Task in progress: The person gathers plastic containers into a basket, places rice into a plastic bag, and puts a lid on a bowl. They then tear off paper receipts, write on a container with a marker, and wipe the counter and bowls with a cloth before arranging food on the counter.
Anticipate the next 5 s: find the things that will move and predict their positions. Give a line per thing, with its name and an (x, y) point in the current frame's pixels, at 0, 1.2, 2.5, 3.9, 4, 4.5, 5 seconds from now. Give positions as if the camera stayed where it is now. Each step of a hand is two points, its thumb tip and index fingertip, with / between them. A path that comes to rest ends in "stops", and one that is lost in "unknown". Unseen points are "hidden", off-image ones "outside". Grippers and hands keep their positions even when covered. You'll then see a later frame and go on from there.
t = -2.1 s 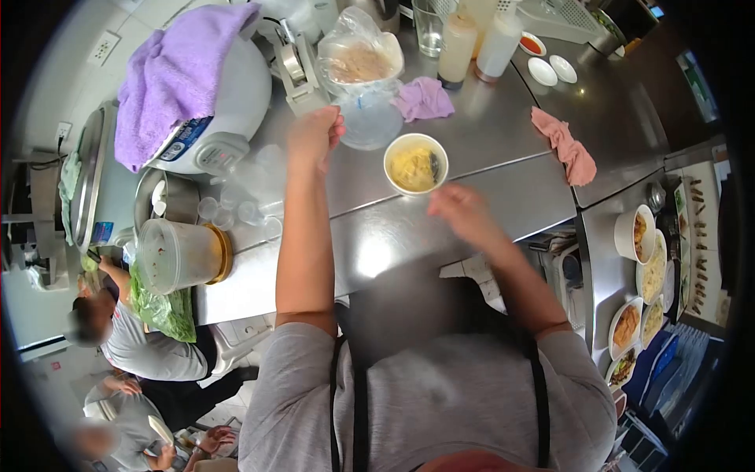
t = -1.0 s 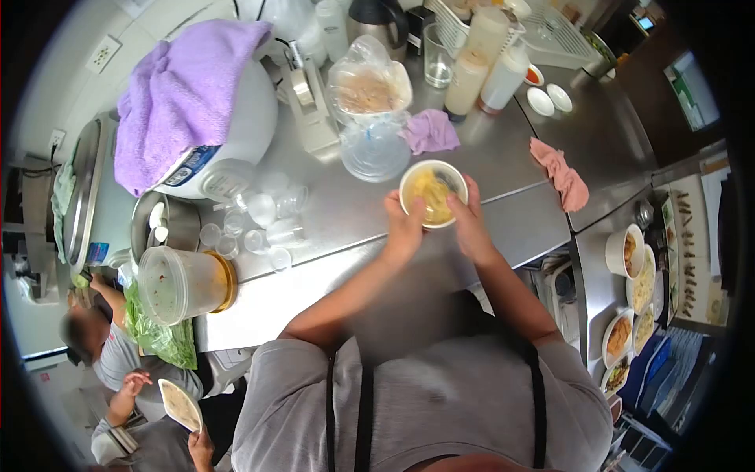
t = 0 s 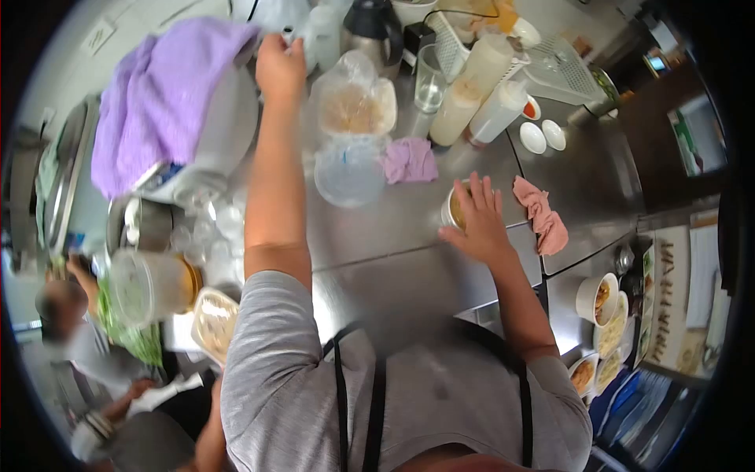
small paper cup of yellow food: (460, 209) (476, 209) (472, 208) (243, 314) (210, 323) (176, 327) (195, 305)
clear plastic cup lid: (465, 208) (482, 213) (473, 208) (239, 313) (202, 329) (166, 333) (188, 308)
white marker: (288, 35) (525, 183) (508, 185) (189, 333) (178, 341) (174, 331) (267, 52)
left hand: (303, 42)/(288, 47) (446, 209)/(442, 219) (451, 207)/(440, 209) (200, 328)/(207, 326) (188, 333)/(194, 329) (211, 334)/(185, 317) (226, 307)/(193, 289)
right hand: (447, 226)/(463, 181) (509, 183)/(504, 191) (483, 188)/(485, 186) (271, 326)/(230, 287) (235, 337)/(193, 313) (182, 336)/(166, 321) (266, 60)/(277, 52)

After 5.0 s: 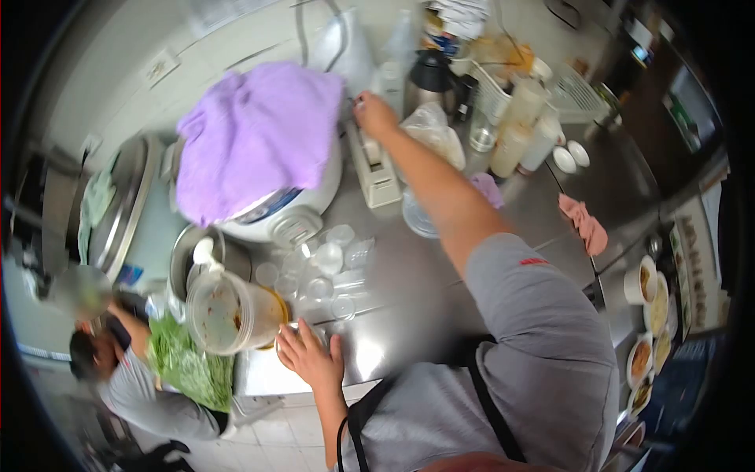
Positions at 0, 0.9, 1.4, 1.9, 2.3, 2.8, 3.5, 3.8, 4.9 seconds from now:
small paper cup of yellow food: (295, 340) (312, 349) stops
clear plastic cup lid: (295, 340) hidden hidden (306, 350) (306, 350) (306, 350) hidden hidden hidden
large paper bowl of orange-brown food: (641, 281) (641, 281) (640, 278) (598, 253) (474, 294) stops
pink cloth: (584, 224) (584, 224) (584, 224) (584, 224) (584, 224) (581, 218) (608, 246) stops
left hand: (335, 337)/(298, 321) (482, 268)/(471, 236) (588, 273)/(577, 250) (543, 292)/(527, 271) (435, 313)/(407, 300) (496, 251)/(464, 226) unknown
right hand: (355, 109)/(362, 102) (643, 290)/(635, 293) (649, 297)/(645, 296) (614, 261)/(609, 251) (492, 277)/(482, 269) (597, 241)/(599, 226) (621, 204)/(619, 201) (625, 201)/(625, 201) (627, 202)/(628, 201)

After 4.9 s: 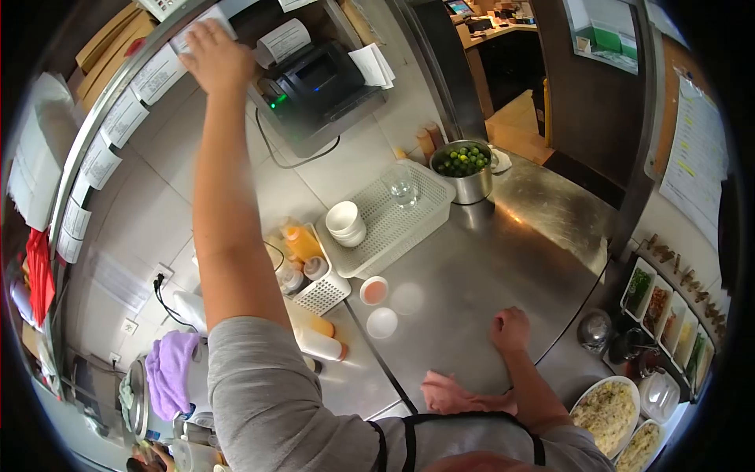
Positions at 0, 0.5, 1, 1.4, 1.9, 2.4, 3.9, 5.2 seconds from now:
printed paper receipt: hidden hidden hidden hidden hidden hidden (290, 168) (151, 357)
printed paper receipt: hidden hidden hidden hidden hidden hidden (343, 232) (188, 367)
printed paper receipt: (201, 31) (158, 75) (158, 75) (158, 75) hidden hidden hidden hidden
printed paper receipt: hidden (221, 50) (183, 44) (111, 130) (94, 167) hidden hidden hidden
printed paper receipt: hidden hidden (247, 14) (247, 14) (156, 71) (98, 148) hidden hidden
left hand: (236, 38)/(213, 17) (261, 11)/outside (221, 42)/(185, 33) (160, 72)/(119, 80) (183, 63)/(149, 62) (123, 139)/(93, 149) (317, 251)/(318, 237) (149, 362)/(156, 346)
right hand: (500, 321)/(500, 319) (500, 321)/(501, 319) (499, 321)/(499, 321) (499, 321)/(500, 320) (499, 321)/(500, 320) (497, 320)/(498, 320) (428, 273)/(418, 252) (184, 362)/(187, 358)

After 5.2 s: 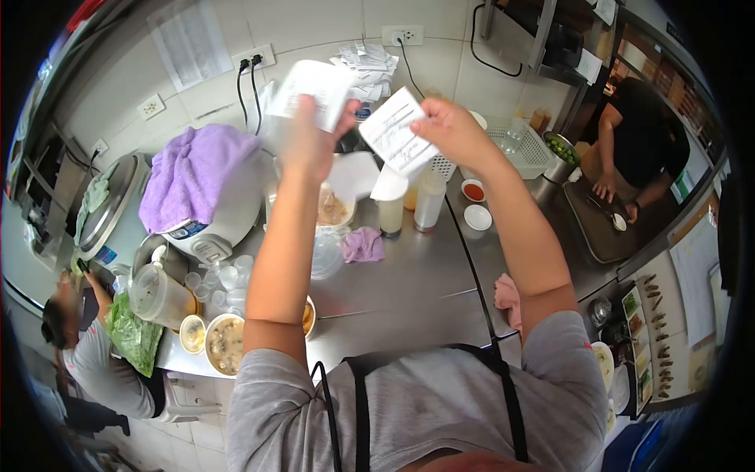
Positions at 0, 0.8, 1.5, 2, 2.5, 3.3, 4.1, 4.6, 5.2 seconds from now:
printed paper receipt: (310, 94) (415, 94) (337, 7) outside (241, 42) (273, 32) (242, 73) (235, 366) outside
printed paper receipt: hidden hidden outside (236, 28) (199, 61) (225, 39) (196, 79) (183, 357) hidden
printed paper receipt: (401, 132) (394, 14) hidden hidden hidden hidden hidden hidden hidden
left hand: (312, 96)/(333, 88) (396, 59)/(402, 60) outside/(313, 7) (227, 2)/(241, 2) (219, 46)/(223, 41) (249, 26)/(258, 31) (214, 78)/(219, 75) (207, 371)/(198, 353) unknown
right hand: (412, 122)/(410, 122) (415, 13)/(414, 6) outside outside outside outside outside (175, 352)/(183, 353) unknown

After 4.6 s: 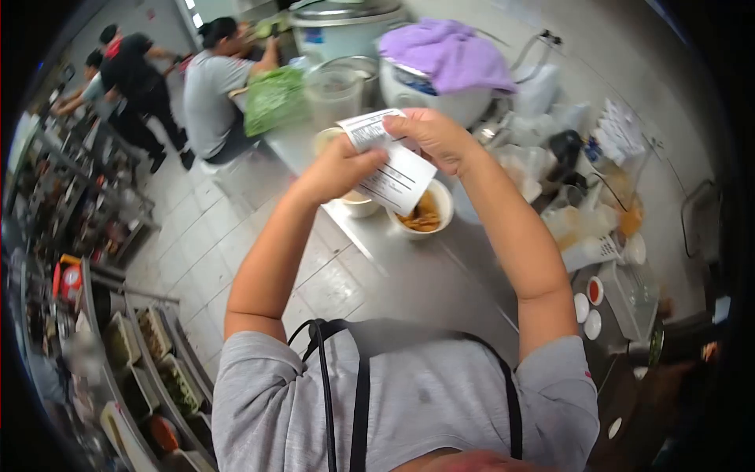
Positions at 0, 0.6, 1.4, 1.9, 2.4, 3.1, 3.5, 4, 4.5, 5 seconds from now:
printed paper receipt: (398, 179) (116, 268) (59, 325) (59, 382) (49, 377) (73, 202) (83, 176) (104, 117) (75, 116) (42, 121)
printed paper receipt: (369, 127) (107, 229) (53, 318) hidden hidden hidden hidden hidden hidden hidden
left hand: (375, 157)/(380, 141) (105, 264)/(107, 263) (57, 326)/(57, 324) (59, 383)/(58, 384) (50, 387)/(49, 382) (71, 202)/(74, 200) (76, 180)/(77, 179) (63, 151)/(58, 156) (63, 155)/(58, 162) (72, 152)/(68, 154)
right hand: (378, 115)/(369, 126) (105, 223)/(105, 220) (52, 312)/(51, 314) unknown

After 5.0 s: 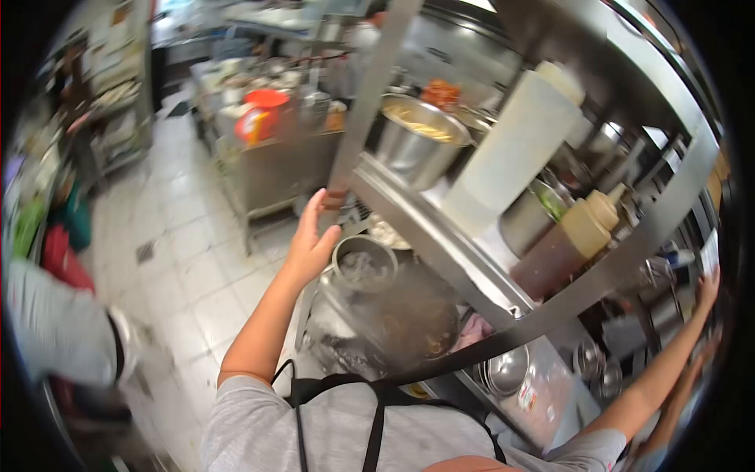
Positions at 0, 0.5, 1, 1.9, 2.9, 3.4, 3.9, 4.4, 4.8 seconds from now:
printed paper receipt: (709, 253) (700, 235) (689, 216) hidden hidden hidden hidden hidden hidden
left hand: (335, 230)/(321, 192) (251, 344)/(227, 322) (243, 328)/(228, 303) (209, 430)/(202, 429) (130, 312)/(134, 317) (102, 255)/(105, 261) (96, 201)/(96, 208) (79, 184)/(80, 189) (84, 124)/(84, 125)
right hand: (706, 274)/(714, 264) (705, 232)/(712, 218) (694, 227)/(696, 215) (657, 350)/(661, 330) (140, 153)/(137, 157) (190, 198)/(194, 200) (175, 169)/(179, 170) (126, 146)/(129, 147) (117, 96)/(116, 99)

